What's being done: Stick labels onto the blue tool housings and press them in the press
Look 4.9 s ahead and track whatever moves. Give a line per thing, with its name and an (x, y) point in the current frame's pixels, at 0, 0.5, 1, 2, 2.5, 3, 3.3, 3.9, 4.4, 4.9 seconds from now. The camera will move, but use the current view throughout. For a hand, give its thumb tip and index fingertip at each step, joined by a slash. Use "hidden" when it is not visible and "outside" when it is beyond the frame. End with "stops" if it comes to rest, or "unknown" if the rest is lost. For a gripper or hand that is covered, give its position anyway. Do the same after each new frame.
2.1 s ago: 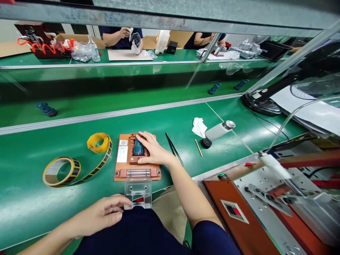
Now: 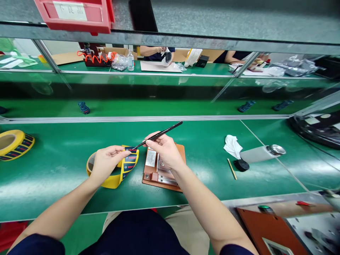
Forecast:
clear hinged jig lid: (166, 172) (166, 172) (166, 172) (166, 172) (166, 172) (170, 168) (165, 204) (167, 205) (168, 205) (166, 202)
black tweezers: (157, 136) (203, 137) (197, 141) (196, 141) (196, 141) (214, 148) (205, 161) (208, 166) stops
yellow label strip roll: (120, 170) (123, 169) (117, 159) (124, 168) stops
left hand: (130, 152)/(125, 151) (146, 142)/(136, 144) (151, 150)/(147, 141) (167, 184)/(171, 170) (166, 185)/(174, 163) (171, 177)/(177, 159) (160, 217)/(171, 224) (163, 215)/(168, 219) (164, 215)/(167, 220) (163, 178)/(172, 175)
right hand: (146, 141)/(147, 138) (185, 142)/(185, 141) (185, 146)/(184, 146) (183, 147)/(183, 147) (182, 147)/(181, 147) (207, 155)/(205, 151) (205, 169)/(204, 162) (175, 164)/(167, 160) (174, 161)/(166, 160) (165, 163)/(173, 158)

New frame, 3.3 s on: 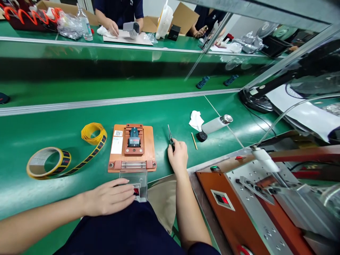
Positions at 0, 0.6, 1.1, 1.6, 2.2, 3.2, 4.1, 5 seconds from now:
blue tool housing: (134, 137) (134, 137) (134, 137) (131, 138) (146, 137) (133, 137) (155, 139) (179, 167)
black tweezers: (171, 139) (176, 144) stops
left hand: (125, 201)/(135, 204) (128, 198)/(134, 200) (130, 197)/(133, 201) (120, 165)/(127, 161) (142, 125)/(148, 116) (138, 122)/(136, 127) (162, 149)/(160, 127) (182, 170)/(179, 161)
right hand: (171, 146)/(171, 139) (141, 147)/(134, 144) (139, 144)/(133, 144) (130, 148)/(139, 142) (147, 143)/(156, 143) (140, 138)/(138, 144) (156, 151)/(162, 134) (182, 192)/(199, 176)

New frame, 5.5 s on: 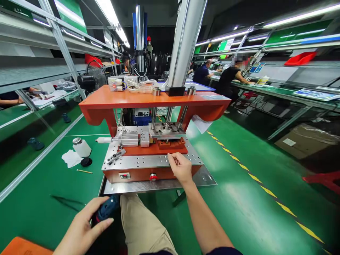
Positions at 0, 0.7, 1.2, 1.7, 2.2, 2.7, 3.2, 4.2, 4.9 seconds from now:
blue tool housing: (108, 208) (121, 221) (122, 225) (124, 208) (123, 213) (123, 214) (122, 216) stops
left hand: (112, 218)/(110, 200) (118, 242)/(123, 216) (118, 247)/(124, 223) (115, 211)/(124, 204) (119, 212)/(124, 206) (121, 215)/(124, 207) (122, 221)/(124, 208) (121, 221)/(124, 208) (119, 223)/(124, 209)

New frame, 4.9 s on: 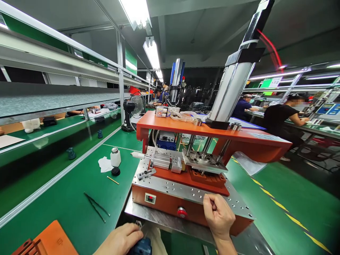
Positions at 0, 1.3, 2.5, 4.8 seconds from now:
blue tool housing: (141, 247) (140, 247) (208, 169) hidden
black tweezers: (97, 207) (97, 207) hidden (96, 200)
left hand: outside/(145, 238) (138, 253)/(146, 237) (208, 172)/(207, 165) unknown
right hand: (206, 195)/(206, 202) (206, 195)/(205, 202) (273, 211)/(278, 199) (94, 208)/(100, 200)

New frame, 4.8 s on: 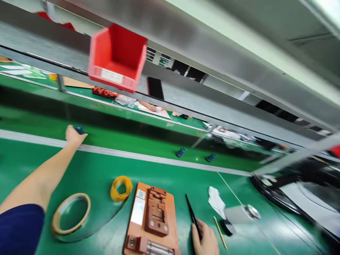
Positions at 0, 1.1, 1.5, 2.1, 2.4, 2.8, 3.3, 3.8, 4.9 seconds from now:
blue tool housing: (79, 131) (84, 135) (87, 137) stops
blue tool housing: (181, 152) (178, 154) (168, 178) (158, 203) (157, 206) (159, 203) stops
clear hinged jig lid: hidden hidden outside outside outside outside (157, 221) (158, 228) (158, 228)
black tweezers: (193, 216) (191, 216) (195, 215) (194, 217) (194, 217) (194, 217) (193, 215) (192, 215) (222, 214)
yellow label strip roll: (96, 225) (96, 225) (96, 225) (96, 225) (96, 225) (96, 225) (96, 225) (70, 214) (90, 202)
left hand: (86, 134)/(72, 127) (188, 151)/(185, 148) (187, 180)/(181, 173) (147, 191)/(146, 183) outside outside (157, 211)/(158, 210) (70, 232)/(77, 207) (127, 176)/(125, 167)
right hand: (193, 224)/(195, 222) (195, 226)/(194, 221) (197, 218)/(196, 210) (156, 222)/(156, 189) (154, 222)/(156, 189) (169, 211)/(168, 192) (193, 224)/(194, 216) (194, 224)/(194, 219) (214, 223)/(210, 217)

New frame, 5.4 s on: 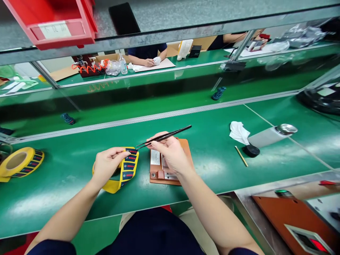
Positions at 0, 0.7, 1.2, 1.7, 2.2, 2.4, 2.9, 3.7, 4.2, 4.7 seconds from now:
clear hinged jig lid: (169, 171) (169, 171) (169, 171) (169, 171) (169, 171) (169, 171) (169, 171) (176, 199) stops
black tweezers: (164, 137) (196, 132) (196, 134) (195, 135) (195, 135) (194, 135) (217, 131) (210, 156) stops
yellow label strip roll: (122, 172) (122, 174) (117, 164) (126, 171) stops
left hand: (129, 152)/(125, 152) (143, 141)/(135, 144) (151, 148)/(147, 142) (174, 188)/(177, 174) (174, 187)/(178, 174) (176, 183)/(178, 164) (183, 183)/(181, 158) (177, 218)/(186, 217) (177, 216)/(187, 220) (175, 215)/(188, 219)
right hand: (152, 142)/(155, 138) (180, 139)/(182, 137) (184, 141)/(186, 141) (183, 142)/(185, 141) (183, 142)/(185, 142) (183, 143)/(185, 142) (203, 133)/(202, 133) (185, 162)/(176, 156) (178, 158)/(170, 155) (172, 161)/(173, 148)

